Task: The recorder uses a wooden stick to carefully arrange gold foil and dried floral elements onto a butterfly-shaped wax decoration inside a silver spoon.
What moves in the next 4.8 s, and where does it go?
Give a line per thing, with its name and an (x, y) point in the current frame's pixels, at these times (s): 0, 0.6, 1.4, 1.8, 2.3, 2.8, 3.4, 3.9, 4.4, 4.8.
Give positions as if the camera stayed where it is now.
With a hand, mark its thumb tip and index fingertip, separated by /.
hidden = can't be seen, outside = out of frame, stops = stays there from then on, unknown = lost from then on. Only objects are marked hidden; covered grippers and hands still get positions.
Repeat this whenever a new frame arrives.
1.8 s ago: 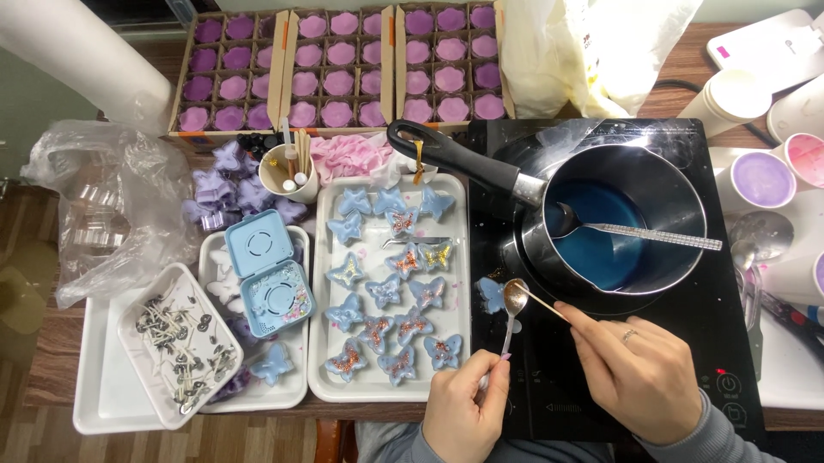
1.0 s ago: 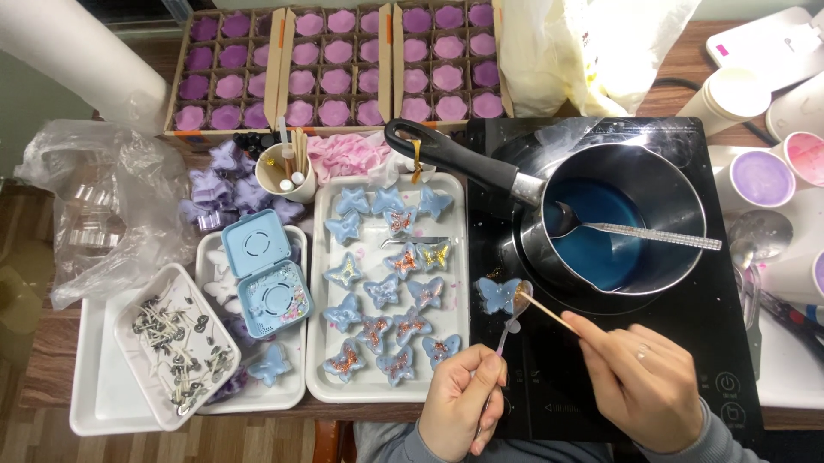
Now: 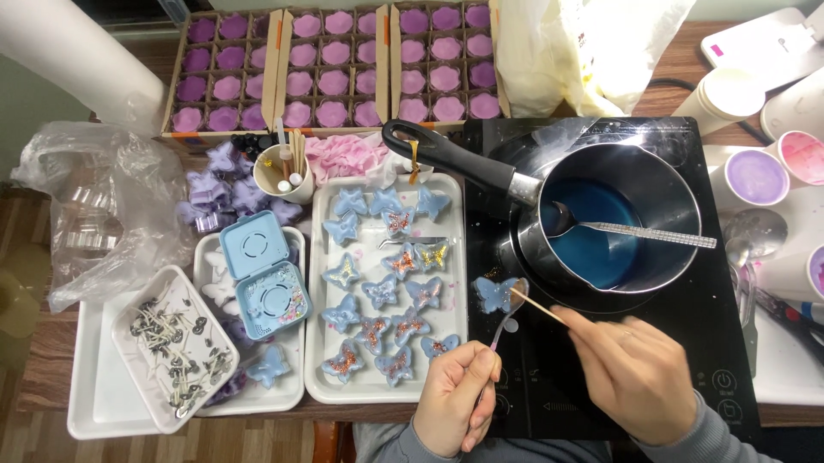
small silver spoon: (502, 325) (499, 326) (498, 327) (494, 328) (488, 324) (486, 323) (502, 326) (505, 327) stops
left hand: (486, 350)/(493, 381) (484, 352)/(491, 382) (481, 355)/(486, 385) (477, 358)/(484, 387) (471, 354)/(480, 383) (471, 351)/(481, 380) (493, 365)/(496, 378) (500, 369)/(499, 371) stops

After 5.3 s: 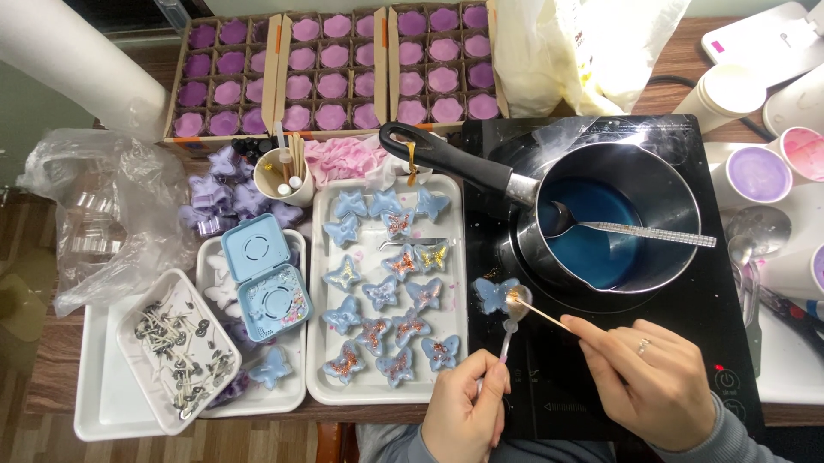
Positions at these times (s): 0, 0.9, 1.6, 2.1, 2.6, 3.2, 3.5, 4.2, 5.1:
small silver spoon: (510, 332) (503, 330) (491, 329) (491, 328) (494, 327) (511, 327) (518, 329) (524, 328) (460, 321)
flat wooden stick: (543, 315) (539, 310) (524, 317) (524, 320) (550, 318) (547, 327) (555, 320) (560, 319) (488, 303)
blue wax butterfly: (494, 295) (494, 295) (494, 295) (494, 295) (494, 295) (494, 295) (494, 295) (492, 304) (404, 297)
left hand: (503, 367)/(504, 393) (483, 358)/(491, 390) (471, 362)/(478, 393) (471, 361)/(478, 392) (488, 364)/(494, 391) (510, 365)/(512, 376) (520, 371)/(517, 383) (497, 326)/(478, 284) (412, 325)/(383, 288)
right hand: (585, 338)/(572, 314) (577, 335)/(563, 307) (563, 338)/(546, 310) (564, 340)/(545, 312) (577, 342)/(566, 325) (519, 349)/(503, 348) (529, 342)/(518, 351) (534, 340)/(526, 353) (468, 332)/(466, 346)

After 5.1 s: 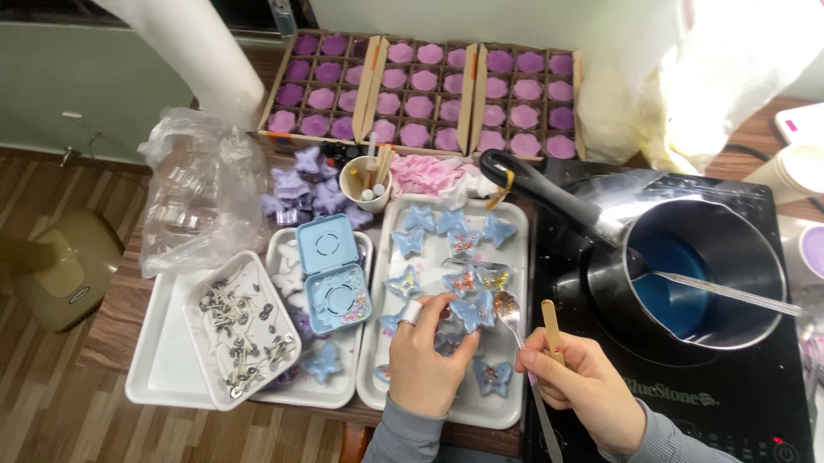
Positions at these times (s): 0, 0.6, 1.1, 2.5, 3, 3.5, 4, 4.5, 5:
small silver spoon: (520, 342) (489, 317) (486, 309) (488, 307) (478, 316) (444, 333) (380, 307) (360, 256) (356, 247)
flat wooden stick: (551, 329) (515, 304) (513, 298) (515, 298) (511, 308) (477, 315) (414, 207) (369, 160) (363, 156)
blue wax butterfly: (472, 309) (429, 276) (430, 267) (430, 258) stops
small vial of gold foil: (354, 172) (354, 172) (354, 172) (354, 172) (354, 172) (354, 172) (354, 172) (354, 172) (384, 197)
left hand: (474, 337)/(452, 297) (432, 295)/(405, 261) (432, 283)/(408, 253) (448, 280)/(426, 261) (476, 356)/(482, 356) (459, 377)/(463, 381) (399, 345)/(403, 356) (372, 286)/(377, 295) (365, 273)/(375, 282)
right hand: (528, 354)/(523, 367) (496, 328)/(491, 339) (495, 321)/(491, 333) (496, 322)/(492, 333) (488, 333)/(483, 343) (458, 340)/(452, 349) (394, 232)/(394, 216) (361, 177)/(368, 165) (356, 171)/(366, 161)

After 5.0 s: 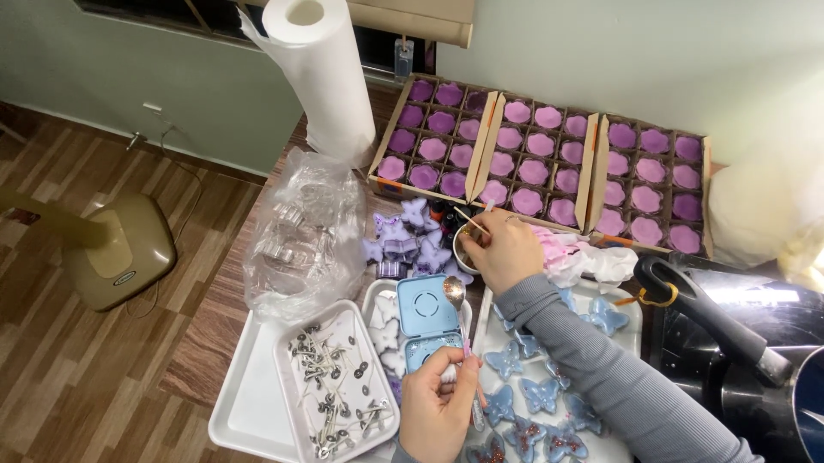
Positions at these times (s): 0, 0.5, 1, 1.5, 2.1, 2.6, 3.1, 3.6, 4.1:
small silver spoon: (462, 327) (476, 358) (539, 425) outside outside outside outside outside outside
flat wooden stick: (472, 223) (558, 264) (633, 376) (663, 416) (676, 431) (657, 434) (661, 458) outside outside
small vial of gold foil: (500, 276) (543, 322) (599, 381) (618, 417) (629, 431) (627, 425) (640, 451) outside outside
left hand: (473, 360)/(479, 369) (485, 404)/(491, 412) outside outside outside outside outside outside outside
right hand: (463, 238)/(474, 227) (525, 271)/(533, 255) (597, 389)/(592, 369) (617, 434)/(611, 400) (624, 445)/(628, 423) (618, 436)/(613, 406) (632, 455)/(622, 424) outside/(633, 435) outside/(635, 436)

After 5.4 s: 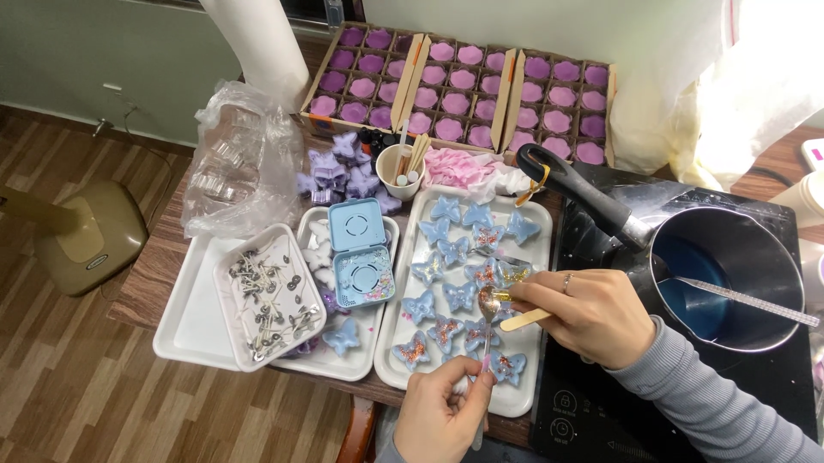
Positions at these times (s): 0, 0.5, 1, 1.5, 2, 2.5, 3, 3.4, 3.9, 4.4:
flat wooden stick: (525, 319) (523, 319) (521, 317) (520, 318) (520, 318) (521, 318) (521, 318) (522, 318) (526, 317) (560, 292)
small vial of gold foil: (507, 297) (506, 295) (511, 294) (509, 294) (503, 295) (504, 295) (505, 295) (506, 296) (506, 294) (529, 287)
right hand: (522, 316)/(516, 289) (523, 316)/(517, 288) (531, 310)/(513, 273) (531, 313)/(514, 273) (533, 314)/(518, 288) (530, 312)/(512, 278) (532, 312)/(517, 284) (540, 316)/(513, 274) (541, 312)/(515, 274) (533, 301)/(525, 282)

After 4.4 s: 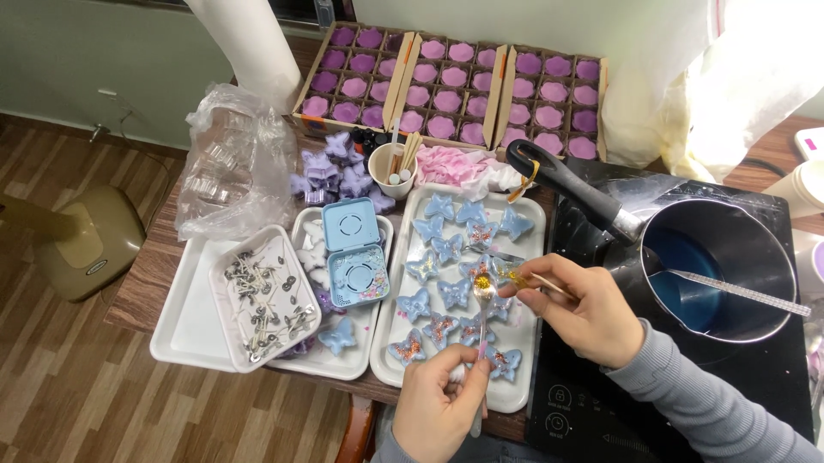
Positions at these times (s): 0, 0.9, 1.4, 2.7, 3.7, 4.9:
small silver spoon: (483, 322) (487, 304) (488, 303) (498, 307) stops
flat wooden stick: (552, 286) (561, 318) (576, 322) (597, 330) (622, 309) (591, 353)
small vial of gold foil: (521, 282) (520, 322) (536, 322) (520, 333) (527, 335) (522, 340)
small white vial cap: hidden hidden hidden (568, 326) (565, 315) (528, 332)
left hand: (486, 365)/(490, 372) (497, 341)/(500, 349) (497, 338)/(504, 347) (504, 341)/(514, 338) (511, 345)/(520, 341) (510, 347)/(519, 347)
right hand: (526, 295)/(518, 276) (520, 342)/(518, 320) (535, 342)/(531, 317) (559, 338)/(562, 317) (569, 324)/(566, 310) (529, 349)/(533, 329)

